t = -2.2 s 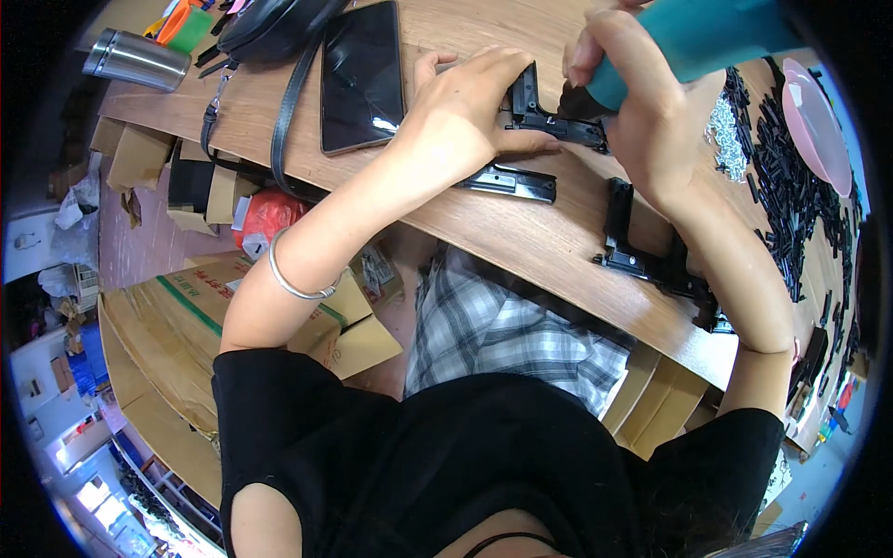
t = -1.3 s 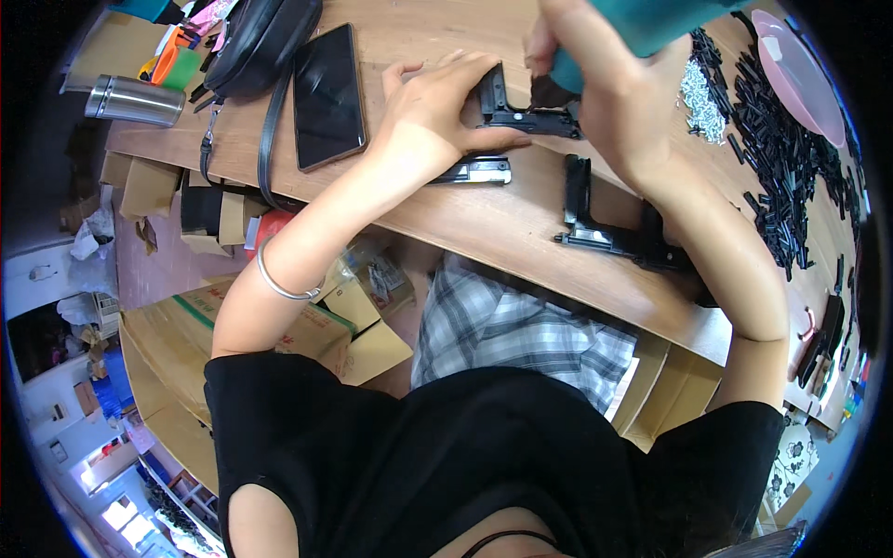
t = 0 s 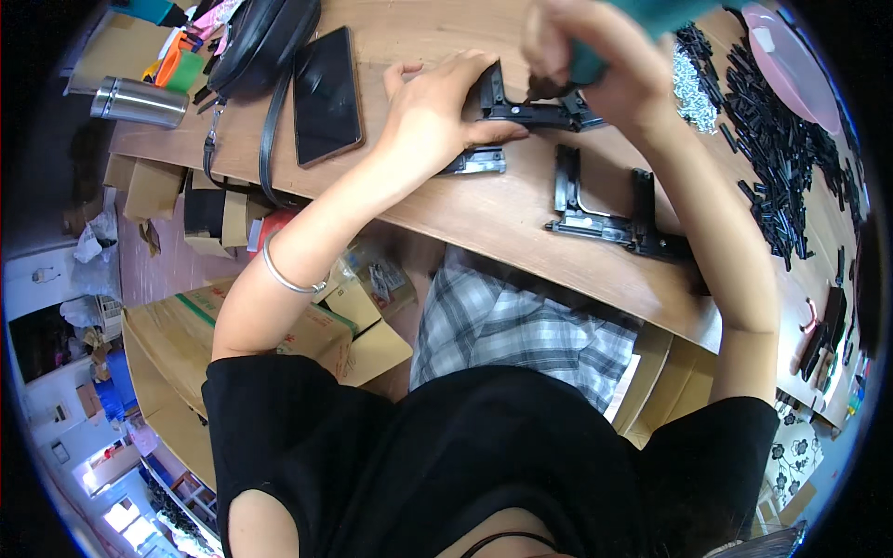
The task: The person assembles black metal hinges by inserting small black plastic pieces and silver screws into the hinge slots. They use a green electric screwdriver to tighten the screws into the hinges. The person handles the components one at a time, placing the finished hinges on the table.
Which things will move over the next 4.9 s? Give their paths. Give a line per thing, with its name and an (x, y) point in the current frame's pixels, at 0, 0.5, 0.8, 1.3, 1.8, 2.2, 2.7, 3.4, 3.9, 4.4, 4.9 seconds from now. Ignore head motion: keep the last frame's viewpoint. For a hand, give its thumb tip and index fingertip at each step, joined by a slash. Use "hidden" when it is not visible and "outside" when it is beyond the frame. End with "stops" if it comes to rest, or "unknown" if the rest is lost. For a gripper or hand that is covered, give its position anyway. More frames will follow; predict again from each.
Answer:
green electric screwdriver: (621, 31) (795, 102) (793, 84) (794, 72) (667, 30) (541, 35) (503, 53) (603, 108) (767, 154) (854, 268) hidden
black L-shaped hinge: (516, 110) (535, 118) (535, 118) (535, 118) (535, 118) (535, 118) (535, 118) (535, 118) (535, 118) hidden hidden
black L-shaped hinge: (472, 162) (472, 162) (472, 162) (472, 162) (472, 162) (472, 162) (463, 158) (522, 188) (524, 187) (527, 105) (570, 206)
black L-shaped hinge: (578, 213) (578, 213) (578, 213) (578, 213) (578, 213) (578, 213) (578, 213) (578, 213) (578, 213) (578, 213) (598, 228)
small silver screw: hidden hidden (585, 62) (596, 59) (519, 104) (460, 132) hidden hidden hidden hidden hidden
left hand: (516, 139)/(489, 65) (588, 70)/(575, 53) (578, 60)/(560, 35) (599, 65)/(584, 59) (520, 125)/(502, 110) (480, 154)/(442, 103) (488, 188)/(447, 98) (536, 215)/(509, 131) (542, 210)/(512, 143) (522, 119)/(503, 81) (566, 238)/(579, 185)
right hand: outside (759, 55)/(759, 27) unknown

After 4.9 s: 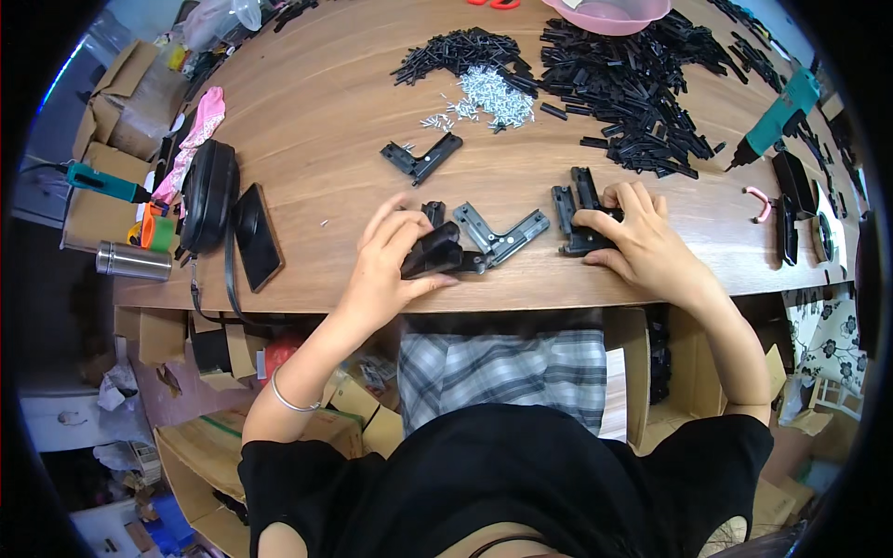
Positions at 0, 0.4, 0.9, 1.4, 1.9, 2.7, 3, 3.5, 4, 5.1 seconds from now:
black L-shaped hinge: (433, 251) (422, 247) (428, 149) (566, 307) hidden hidden hidden hidden hidden hidden
black L-shaped hinge: (421, 163) (421, 163) (440, 130) (585, 292) hidden hidden hidden hidden hidden hidden
black L-shaped hinge: (460, 257) (408, 212) hidden hidden hidden hidden hidden hidden hidden hidden
black L-shaped hinge: (497, 243) (481, 231) (492, 245) (668, 287) hidden hidden hidden hidden hidden hidden
black L-shaped hinge: (575, 234) (499, 234) (519, 231) (664, 311) hidden hidden hidden hidden hidden hidden
black L-shaped hinge: (592, 202) (517, 221) (532, 235) (662, 313) hidden hidden hidden hidden hidden hidden
black L-shaped hinge: hidden hidden hidden hidden hidden hidden hidden (673, 48) (590, 181) (513, 154)
left hand: (446, 276)/(429, 232) (414, 261)/(407, 219) (436, 175)/(407, 141) (574, 318)/(561, 240) (694, 378)/(684, 352) (753, 524)/(775, 516) (712, 406)/(744, 397) (564, 225)/(591, 220) (564, 209)/(572, 130) (525, 159)/(523, 142)
right hand: (592, 256)/(581, 214) (534, 249)/(505, 236) (538, 264)/(513, 252) (674, 333)/(667, 284) (706, 409)/(720, 389) (659, 87)/(650, 62) (675, 43)/(663, 14) (678, 58)/(673, 40) (602, 196)/(588, 154) (577, 111)/(574, 89)

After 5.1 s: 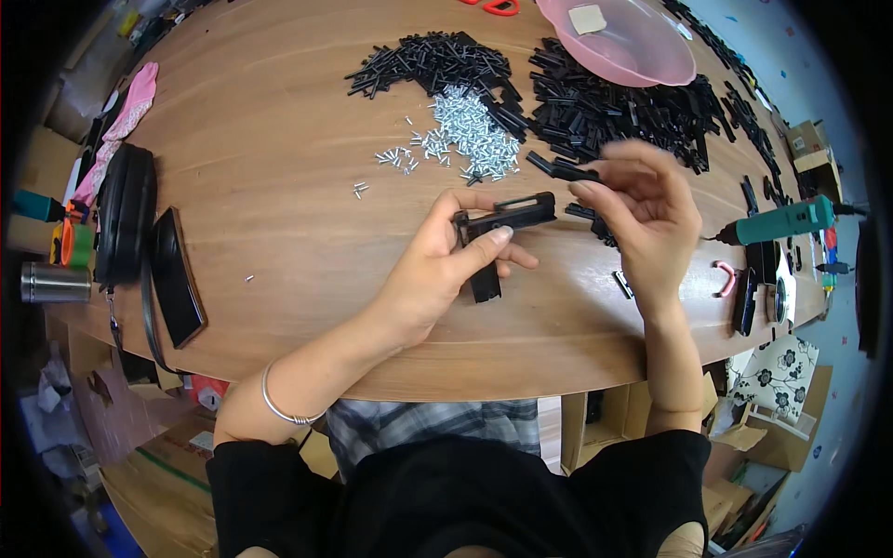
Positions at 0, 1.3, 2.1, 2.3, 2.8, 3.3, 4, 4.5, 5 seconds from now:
black L-shaped hinge: (491, 230) (480, 262) (374, 258) (367, 261) (351, 268) stops
black L-shaped hinge: hidden hidden (697, 152) (694, 117) (557, 242) (560, 252) (551, 240) (554, 263) (555, 257)
small black plastic piece: (575, 173) (497, 261) hidden hidden hidden hidden hidden hidden hidden
small black plastic piece: hidden hidden hidden hidden hidden hidden (564, 259) (564, 278) (558, 254)
left hand: (503, 235)/(500, 203) (521, 280)/(497, 218) (364, 248)/(368, 209) (466, 249)/(493, 182) (555, 221)/(557, 211) (542, 233)/(560, 219) (602, 298)/(567, 215) (596, 301)/(563, 245) (596, 269)/(559, 177)
right hand: (581, 188)/(584, 159) (527, 263)/(521, 237) (698, 168)/(691, 140) (681, 157)/(679, 130) (640, 209)/(643, 192) (648, 196)/(645, 181) (589, 250)/(599, 235) (582, 270)/(596, 258) (584, 252)/(578, 227)

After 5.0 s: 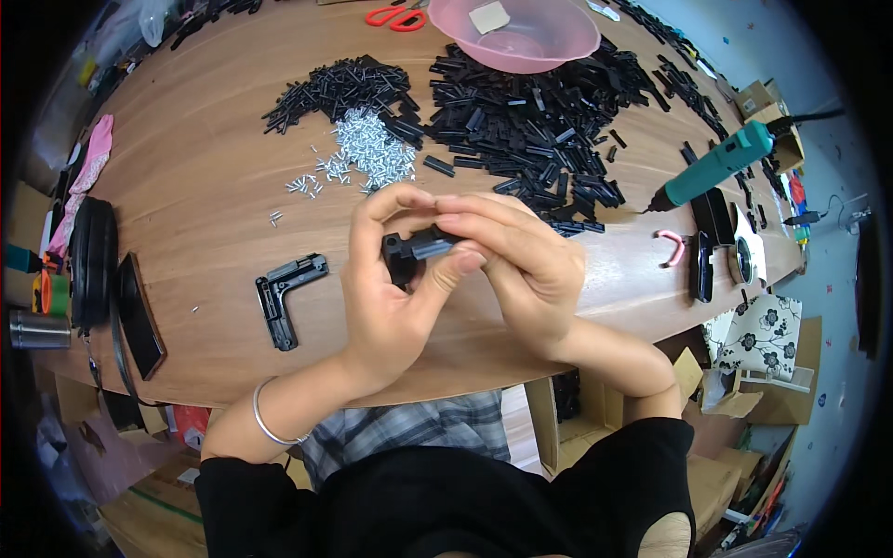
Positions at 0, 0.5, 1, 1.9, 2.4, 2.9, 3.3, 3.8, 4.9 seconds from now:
black L-shaped hinge: (416, 250) (406, 229) (308, 285) stops
black L-shaped hinge: hidden hidden (597, 78) (440, 239) (434, 218) (436, 231) (431, 251) (403, 254) (254, 260)
small black plastic piece: hidden hidden hidden (561, 158) (500, 164) (452, 238) (445, 250) hidden hidden
left hand: (475, 257)/(422, 174) (419, 231)/(400, 182) (373, 251)/(373, 226) (443, 224)/(446, 208) (474, 235)/(442, 199) (492, 269)/(446, 218) (485, 252)/(443, 232) (455, 248)/(411, 232) (433, 198)/(426, 177)
right hand: (467, 243)/(447, 218) (480, 179)/(467, 167) (594, 82)/(598, 77) (568, 171)/(556, 151) (519, 167)/(514, 146) (475, 238)/(475, 227) (470, 248)/(466, 227) (449, 248)/(437, 220) (513, 195)/(508, 170)

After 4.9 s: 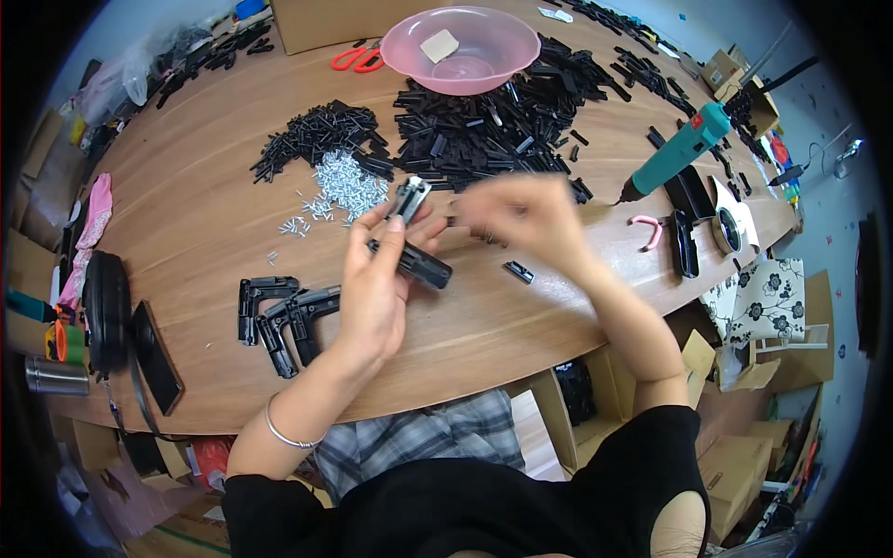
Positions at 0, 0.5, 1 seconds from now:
black L-shaped hinge: (405, 237) (421, 263) (419, 261)
left hand: (405, 222)/(400, 205) (423, 249)/(427, 239) (421, 246)/(424, 245)
right hand: (479, 209)/(472, 187) (552, 150)/(553, 142) (560, 163)/(559, 149)

